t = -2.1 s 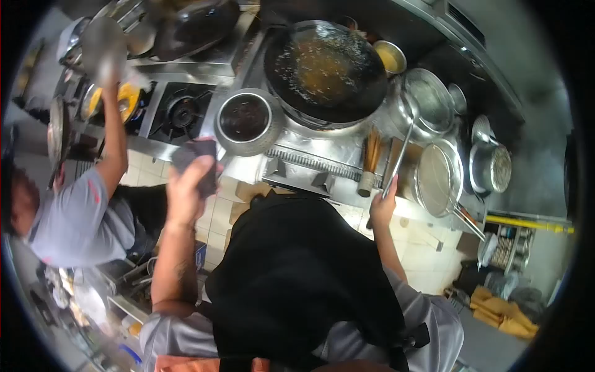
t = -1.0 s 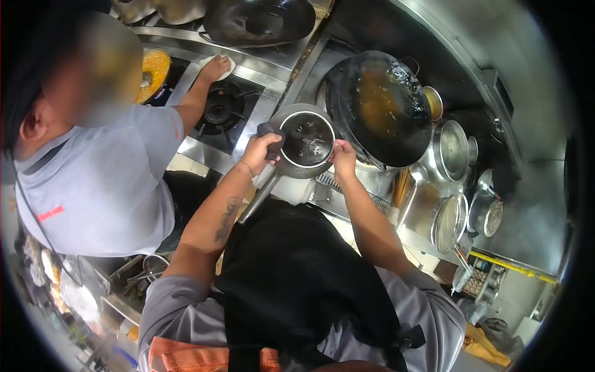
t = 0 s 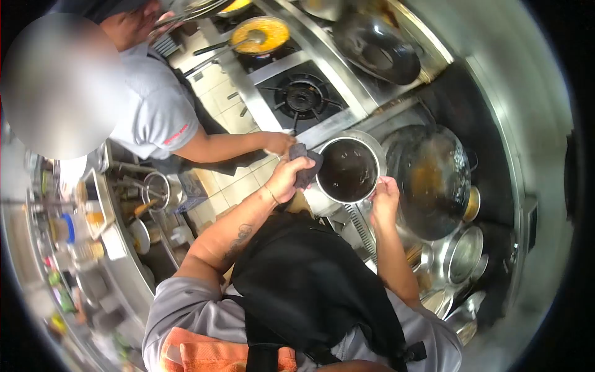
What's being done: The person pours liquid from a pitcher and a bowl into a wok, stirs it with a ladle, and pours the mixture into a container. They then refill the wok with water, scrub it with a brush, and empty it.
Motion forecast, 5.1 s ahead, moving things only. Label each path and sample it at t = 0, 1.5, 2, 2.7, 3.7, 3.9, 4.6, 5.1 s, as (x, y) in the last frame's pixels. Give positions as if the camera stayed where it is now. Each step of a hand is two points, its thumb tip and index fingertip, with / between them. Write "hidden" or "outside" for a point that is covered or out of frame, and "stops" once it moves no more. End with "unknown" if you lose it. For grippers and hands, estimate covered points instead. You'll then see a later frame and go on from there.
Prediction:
steel pot with dark liquid: (347, 170) (117, 296) (114, 318) (133, 325) hidden hidden hidden hidden
dark folded cloth: (305, 164) (128, 322) (128, 337) (134, 336) (299, 318) (332, 253) (287, 191) (294, 211)
long steel ladle: (404, 275) (404, 275) (404, 275) (404, 275) (404, 275) (396, 281) (448, 259) (456, 272)
large perforated steel skimmer: (372, 147) (372, 147) (372, 147) (372, 147) (372, 147) (372, 147) (372, 147) (359, 142)
left hand: (309, 158)/(313, 159) (122, 320)/(124, 314) (122, 338)/(124, 333) (131, 344)/(130, 340) (299, 330)/(299, 327) (336, 265)/(337, 261) (293, 178)/(297, 186) (302, 216)/(307, 207)
right hand: (378, 177)/(375, 176) (110, 264)/(112, 266) (106, 299)/(108, 300) (113, 305)/(115, 306) (310, 347)/(307, 347) (350, 314)/(361, 320) (428, 278)/(442, 284) (464, 285)/(461, 289)

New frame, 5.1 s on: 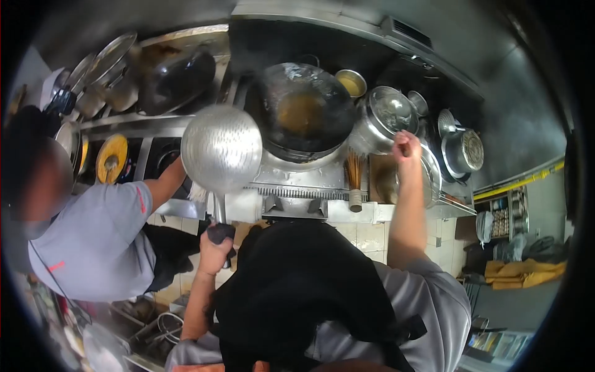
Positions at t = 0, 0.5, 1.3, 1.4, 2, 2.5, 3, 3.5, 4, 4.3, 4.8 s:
dark folded cloth: (221, 237) (295, 141) (284, 161) (255, 186) (212, 223) (246, 204) (244, 202) (245, 204) hidden hidden hidden
long steel ladle: (402, 128) (371, 117) (393, 133) (394, 134) (353, 130) (403, 130) (388, 97) (403, 117) (404, 121) (369, 125) (311, 135)
large perforated steel skimmer: (221, 151) (307, 104) (304, 89) (273, 97) (234, 167) stops
left hand: (229, 234)/(227, 226) (304, 139)/(302, 143) (283, 170)/(276, 150) (257, 194)/(249, 174) (213, 219)/(221, 219) (254, 203)/(244, 197) (252, 199)/(236, 195) (240, 210)/(226, 196) (319, 153)/(324, 132) (325, 118)/(322, 116) (306, 148)/(303, 146)
right hand: (404, 127)/(406, 132) (387, 132)/(385, 128) (388, 142)/(392, 139) (393, 138)/(393, 140) (381, 149)/(376, 145) (392, 148)/(398, 140) (396, 97)/(399, 100) (385, 133)/(392, 129) (414, 145)/(413, 142) (394, 165)/(388, 149) (339, 164)/(334, 151)

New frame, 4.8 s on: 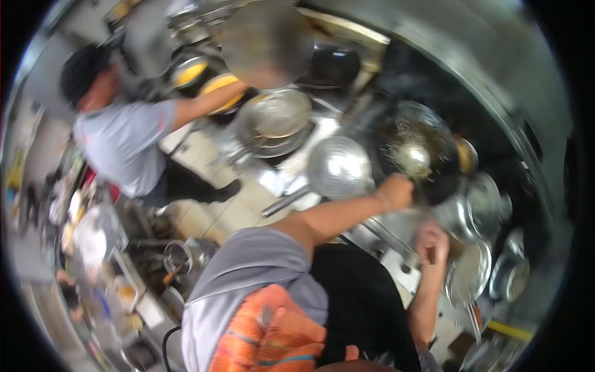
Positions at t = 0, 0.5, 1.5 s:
long steel ladle: (419, 188) (423, 189) (403, 176)
left hand: (407, 196)/(406, 192) (396, 203)/(397, 196) (388, 200)/(391, 194)
right hand: (425, 226)/(426, 211) (421, 208)/(425, 197) (406, 255)/(428, 247)

